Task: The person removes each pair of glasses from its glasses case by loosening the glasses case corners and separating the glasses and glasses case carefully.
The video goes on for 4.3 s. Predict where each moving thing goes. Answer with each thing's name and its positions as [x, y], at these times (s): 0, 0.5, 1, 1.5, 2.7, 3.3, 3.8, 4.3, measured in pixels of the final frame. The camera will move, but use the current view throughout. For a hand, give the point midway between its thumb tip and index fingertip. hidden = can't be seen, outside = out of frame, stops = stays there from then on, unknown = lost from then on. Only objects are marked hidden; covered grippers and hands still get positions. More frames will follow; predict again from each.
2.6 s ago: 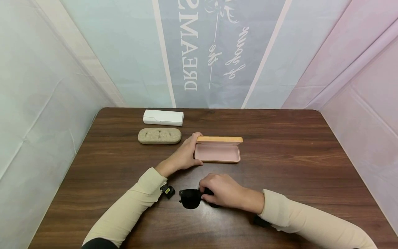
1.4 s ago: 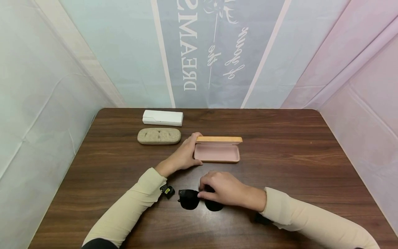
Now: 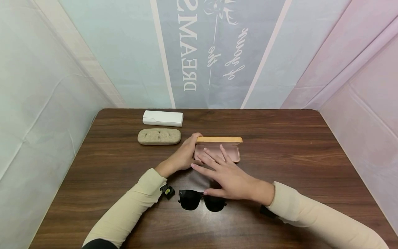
right hand: [201, 182] [205, 167] [212, 152] [219, 142] [231, 136] [232, 138] stops

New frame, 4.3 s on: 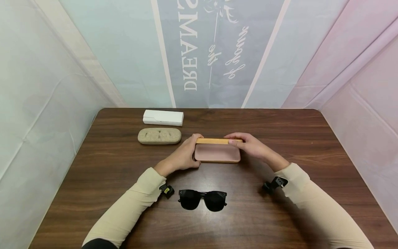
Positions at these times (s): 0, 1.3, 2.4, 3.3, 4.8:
orange glasses case: [218, 151] [218, 151] [218, 152] [218, 152] [229, 136]
left hand: [205, 151] [205, 153] [205, 156] [206, 156] [217, 139]
right hand: [230, 140] [231, 149] [230, 157] [232, 158] [242, 139]

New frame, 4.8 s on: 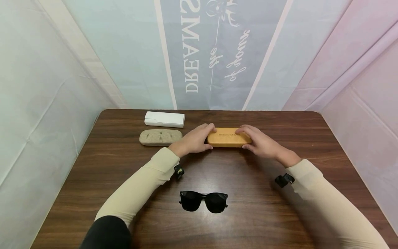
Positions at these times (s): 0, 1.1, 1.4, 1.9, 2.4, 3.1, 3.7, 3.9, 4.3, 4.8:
orange glasses case: [229, 138] [235, 125] [238, 123] stops
left hand: [218, 140] [225, 127] [228, 124] [229, 122] stops
right hand: [243, 140] [248, 126] [251, 124] [251, 122] [252, 120] [252, 120] [250, 122] stops

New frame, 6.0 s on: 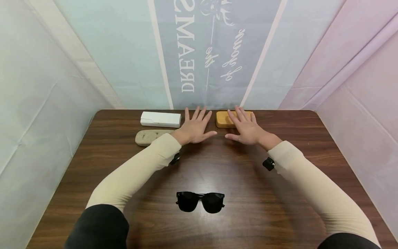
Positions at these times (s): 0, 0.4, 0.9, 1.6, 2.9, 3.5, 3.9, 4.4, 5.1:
beige patterned glasses case: [157, 138] [157, 138] [157, 138] [157, 138] [159, 137] [159, 138] [159, 138] [162, 138] [175, 139]
right hand: [230, 123] [224, 126] [211, 130] [193, 135] [172, 143] [174, 142] [174, 142] [178, 141] [192, 141]

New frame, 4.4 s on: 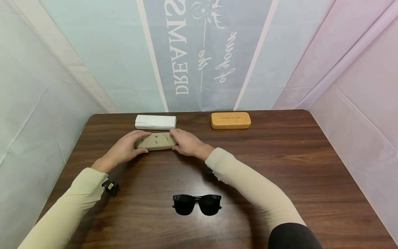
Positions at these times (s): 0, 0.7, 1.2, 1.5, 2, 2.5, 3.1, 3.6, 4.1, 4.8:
beige patterned glasses case: [157, 141] [169, 142] [183, 147] [192, 150] [198, 153] stops
left hand: [150, 143] [163, 144] [177, 149] [186, 151] [192, 154] [195, 155] [194, 155] [190, 152] stops
right hand: [173, 143] [187, 143] [201, 149] [210, 152] [216, 156] [217, 156] [218, 155] [211, 154] [210, 155] [211, 152]

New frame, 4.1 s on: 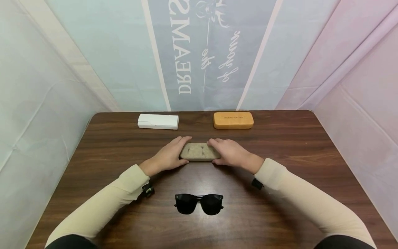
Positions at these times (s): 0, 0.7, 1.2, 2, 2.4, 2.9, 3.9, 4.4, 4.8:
right hand: [213, 155] [213, 151] [213, 146] [214, 140] [214, 140] [213, 139] [215, 136] [213, 139] [212, 143]

